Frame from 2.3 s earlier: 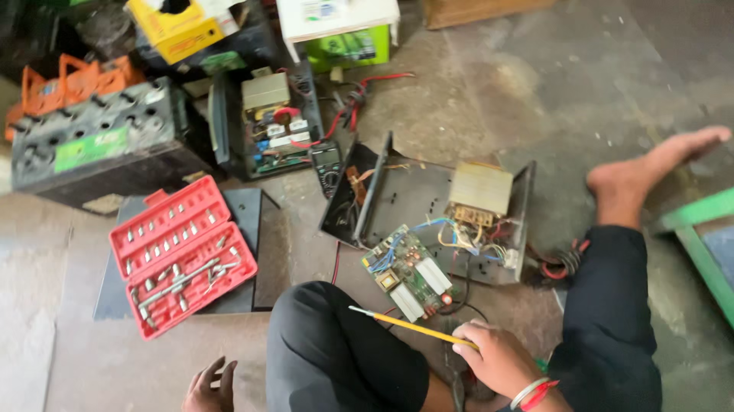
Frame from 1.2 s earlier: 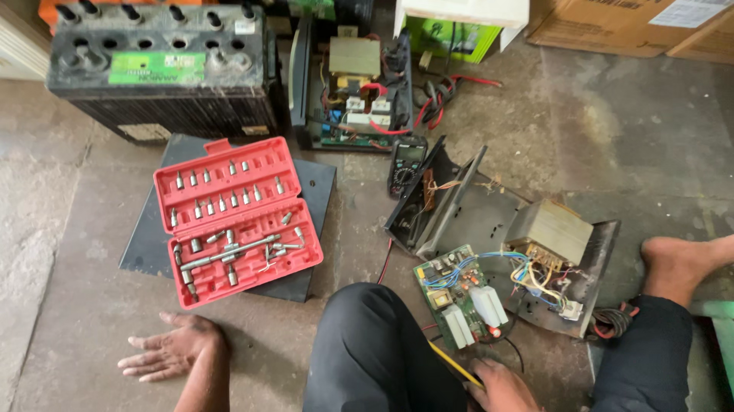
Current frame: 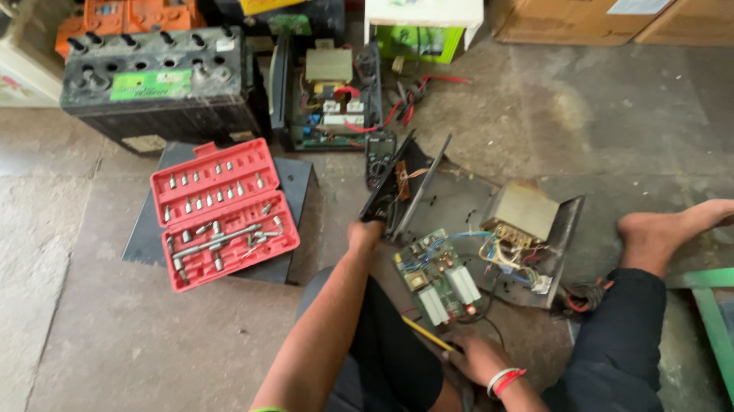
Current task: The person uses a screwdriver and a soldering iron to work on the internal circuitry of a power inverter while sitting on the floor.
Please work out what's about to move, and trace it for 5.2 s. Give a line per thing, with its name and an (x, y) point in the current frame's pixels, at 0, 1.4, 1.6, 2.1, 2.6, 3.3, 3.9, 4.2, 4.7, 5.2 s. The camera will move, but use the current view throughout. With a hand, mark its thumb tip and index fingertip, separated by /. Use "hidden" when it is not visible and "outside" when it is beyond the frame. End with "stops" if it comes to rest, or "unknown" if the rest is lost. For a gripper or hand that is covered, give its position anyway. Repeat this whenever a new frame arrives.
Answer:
yellow screwdriver with green handle: (440, 342) (458, 332) stops
black inverter panel with small orange board and wires: (396, 183) (386, 141) (374, 133) (371, 133) (368, 115) (493, 188) (453, 165) (437, 146) (416, 144) (421, 144)
grey paint brush: (462, 387) (462, 387) (462, 387) (462, 387) (462, 387) (463, 381) (521, 306) (449, 223) (457, 180) (448, 182)
left hand: (379, 216)/(372, 215) (350, 182)/(347, 173) (347, 179)/(344, 172) (339, 174)/(335, 166) (351, 173)/(360, 161) (445, 219)/(462, 201) (418, 198)/(434, 175) (410, 189)/(418, 164) (403, 183)/(401, 157) (402, 184)/(410, 159)
right hand: (448, 354)/(443, 335) (463, 225)/(464, 210) (447, 174)/(453, 160) (402, 183)/(403, 186) (526, 268)/(518, 260) (468, 375)/(460, 366) (525, 314)/(524, 298) (454, 224)/(453, 216) (445, 184)/(447, 176) (443, 182)/(444, 177)

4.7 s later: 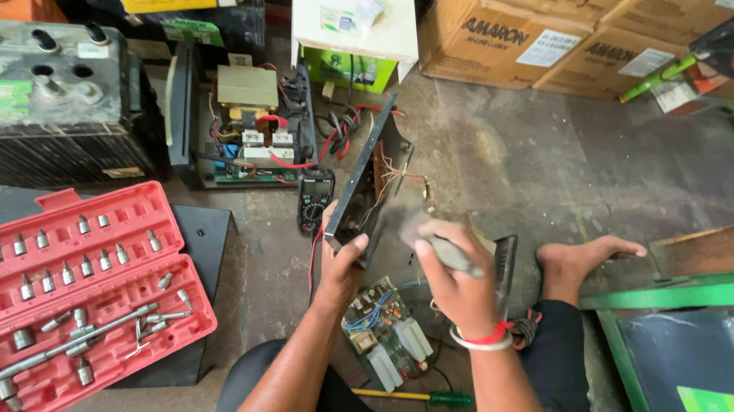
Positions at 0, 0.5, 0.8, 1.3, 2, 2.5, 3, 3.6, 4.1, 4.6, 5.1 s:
black inverter panel with small orange board and wires: (369, 183) (373, 181) (373, 178) (398, 184) (404, 206) (383, 186) (412, 204) (408, 205) (410, 204) (403, 200) (402, 197)
grey paint brush: (434, 240) (424, 243) (426, 239) (387, 268) (367, 270) (423, 273) (387, 296) (415, 312) (430, 264) (431, 268) (440, 308)
left hand: (361, 239)/(350, 198) (355, 236)/(359, 199) (353, 235)/(358, 200) (339, 227)/(375, 219) (294, 240)/(345, 216) (313, 236)/(345, 206) (332, 245)/(365, 211) (333, 243)/(364, 210) (338, 237)/(368, 209) (345, 241)/(370, 215) (347, 240)/(372, 215)
right hand: (419, 245)/(421, 235) (418, 244)/(418, 237) (422, 248)/(423, 242) (396, 277)/(394, 255) (369, 290)/(353, 267) (415, 288)/(407, 266) (393, 307)/(390, 283) (413, 314)/(395, 302) (420, 269)/(428, 250) (423, 265)/(428, 248) (434, 308)/(443, 291)

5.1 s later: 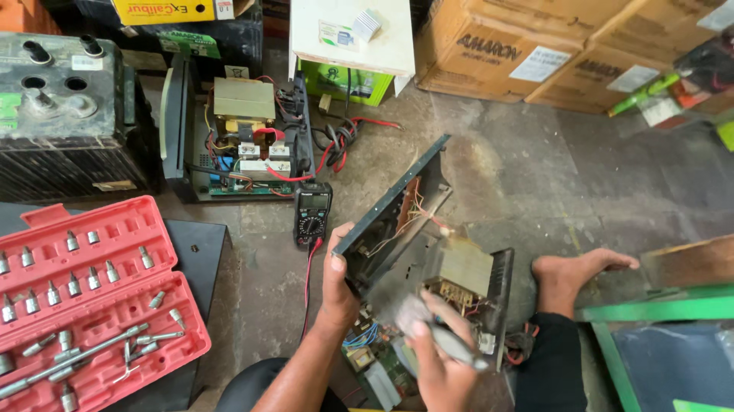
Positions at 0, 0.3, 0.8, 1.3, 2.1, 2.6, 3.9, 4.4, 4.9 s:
black inverter panel with small orange board and wires: (393, 215) (421, 226) (425, 229) (421, 221) (410, 228) (400, 225) (397, 228) (397, 228) (408, 231)
grey paint brush: (431, 328) (558, 276) (447, 303) (473, 291) (525, 220) (540, 206) (409, 294) (517, 273) (574, 293)
left hand: (338, 260)/(362, 232) (341, 268)/(376, 237) (371, 280)/(388, 242) (377, 274)/(381, 237) (360, 257)/(373, 233) (338, 236)/(372, 225) (346, 247)/(370, 229) (318, 234)/(363, 222) (342, 253)/(368, 233)
right hand: (424, 327)/(433, 309) (565, 290)/(566, 269) (439, 302)/(437, 292) (469, 292)/(466, 282) (514, 223)/(517, 214) (534, 214)/(541, 203) (409, 295)/(411, 291) (520, 279)/(527, 275) (572, 291)/(577, 285)

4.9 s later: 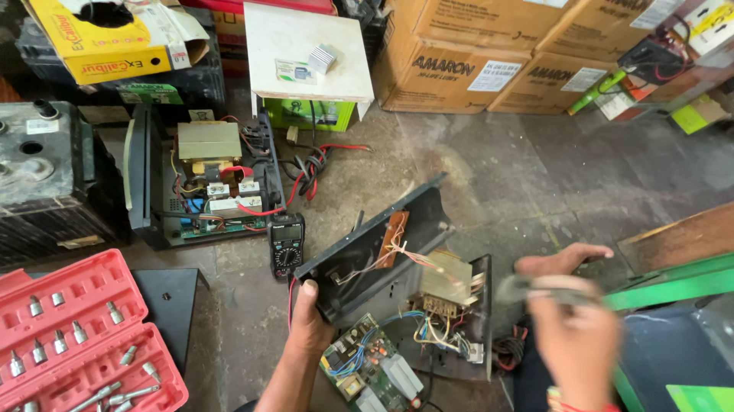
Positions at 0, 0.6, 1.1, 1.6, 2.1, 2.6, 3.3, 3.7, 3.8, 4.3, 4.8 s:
black inverter panel with small orange board and wires: (376, 252) (385, 265) (381, 269) (354, 252) (375, 266) (391, 275) (395, 274) (469, 349) (478, 370) (481, 372) (474, 359)
grey paint brush: (548, 294) (504, 274) (474, 269) (546, 323) (478, 403) outside stops
left hand: (310, 283)/(339, 257) (322, 295)/(348, 264) (314, 279)/(342, 264) (282, 276)/(317, 257) (292, 282)/(328, 265) (292, 287)/(340, 273) (315, 296)/(340, 287) (381, 364)/(390, 339) (392, 384)/(395, 358) (394, 374)/(401, 363) (404, 369)/(407, 345)
right hand: (542, 294)/(546, 287) (511, 273)/(513, 266) (470, 266)/(471, 258) (541, 324)/(542, 320) (539, 252)/(604, 266) (460, 351)/(479, 336) outside (448, 389)/(430, 376) (456, 398)/(440, 381) (455, 399)/(447, 382) (453, 389)/(433, 382)

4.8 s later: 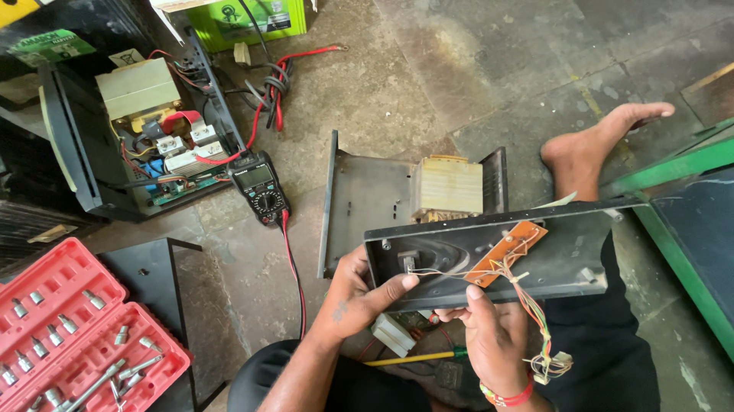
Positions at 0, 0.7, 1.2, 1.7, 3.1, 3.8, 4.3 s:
black inverter panel with small orange board and wires: (493, 256) (473, 247) (471, 246) (469, 244) (397, 186) (235, 231) outside
left hand: (412, 281)/(414, 256) (410, 268)/(413, 251) (407, 266)/(412, 258) (407, 264)/(408, 245) (332, 271)/(338, 240) (242, 349)/(229, 338) outside
right hand: (474, 290)/(452, 285) (470, 286)/(443, 297) (468, 285)/(443, 295) (466, 285)/(442, 297) (435, 343)/(425, 335) (418, 374)/(409, 353) outside

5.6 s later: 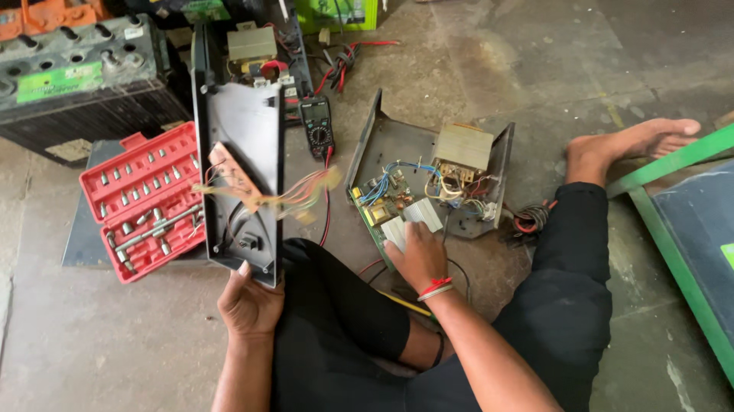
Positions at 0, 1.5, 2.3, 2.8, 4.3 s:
black inverter panel with small orange board and wires: (243, 181) (242, 182) (233, 175) (296, 184) (368, 181)
green circuit board with heat sinks: (396, 213) (382, 169) (381, 179) stops
red and black multimeter probes: hidden (447, 292) (447, 292) hidden (424, 302)
left hand: (244, 267)/(242, 237) (238, 259)/(244, 233) (233, 261)/(239, 235) (273, 261)/(265, 250) (338, 244)/(336, 228)
right hand: (387, 242)/(406, 234) (355, 177)/(379, 164) (439, 278)/(459, 270) (432, 271)/(440, 259) (434, 296)/(410, 274)

